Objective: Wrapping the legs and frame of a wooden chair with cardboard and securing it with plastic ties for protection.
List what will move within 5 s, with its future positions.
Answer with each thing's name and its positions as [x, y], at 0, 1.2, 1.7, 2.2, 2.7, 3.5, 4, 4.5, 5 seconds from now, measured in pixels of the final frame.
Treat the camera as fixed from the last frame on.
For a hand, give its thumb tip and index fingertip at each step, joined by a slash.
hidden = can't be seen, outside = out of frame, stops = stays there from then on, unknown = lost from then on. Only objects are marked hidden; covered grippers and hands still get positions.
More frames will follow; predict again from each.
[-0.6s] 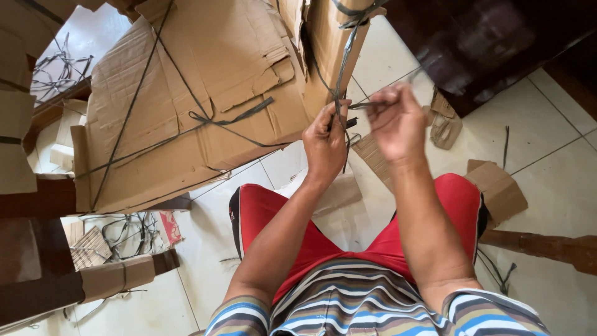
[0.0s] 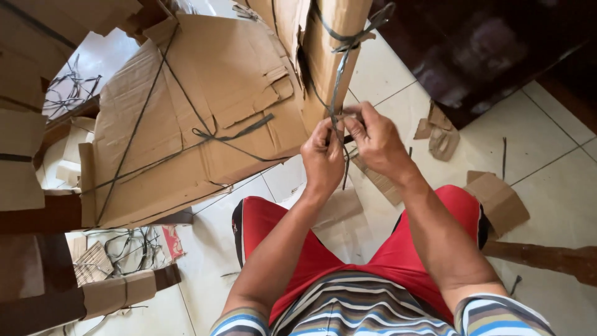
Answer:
dark plastic tie: [338, 116] [346, 100] [346, 101] [343, 99] [344, 99] [339, 95] [332, 105] [328, 106] [327, 108]
left hand: [337, 123]/[345, 117] [340, 122]/[338, 126] [327, 113]/[328, 114] [309, 114]/[313, 108] [335, 118]/[321, 102] [317, 109]/[321, 110] [337, 123]/[336, 122] [330, 116]/[332, 115] [325, 117]/[322, 115]
right hand: [346, 119]/[345, 110] [366, 103]/[361, 111] [365, 106]/[357, 116] [366, 98]/[360, 106] [368, 102]/[354, 112] [370, 92]/[355, 91] [352, 131]/[331, 111] [355, 126]/[329, 105] [355, 121]/[330, 106]

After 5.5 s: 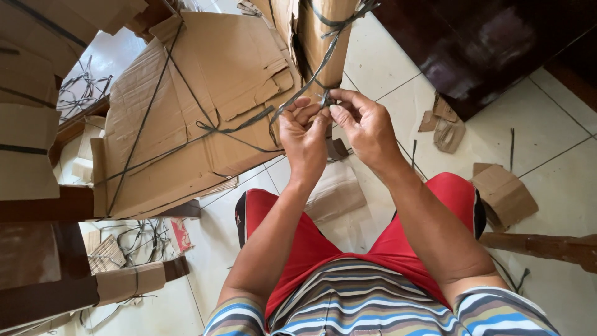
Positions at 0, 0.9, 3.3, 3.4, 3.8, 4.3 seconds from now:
cardboard-wrapped wooden chair: [210, 123] [210, 123] [247, 93] [255, 84] [255, 84] [249, 90]
left hand: [325, 110]/[307, 101] [316, 124]/[317, 114] [138, 188]/[121, 188] [149, 184]/[146, 180] [156, 181]/[153, 176] [143, 192]/[145, 195]
right hand: [338, 106]/[331, 95] [358, 59]/[357, 63] [366, 104]/[378, 89] [345, 164]/[344, 169] [332, 202]/[333, 196] [391, 170]/[406, 150]

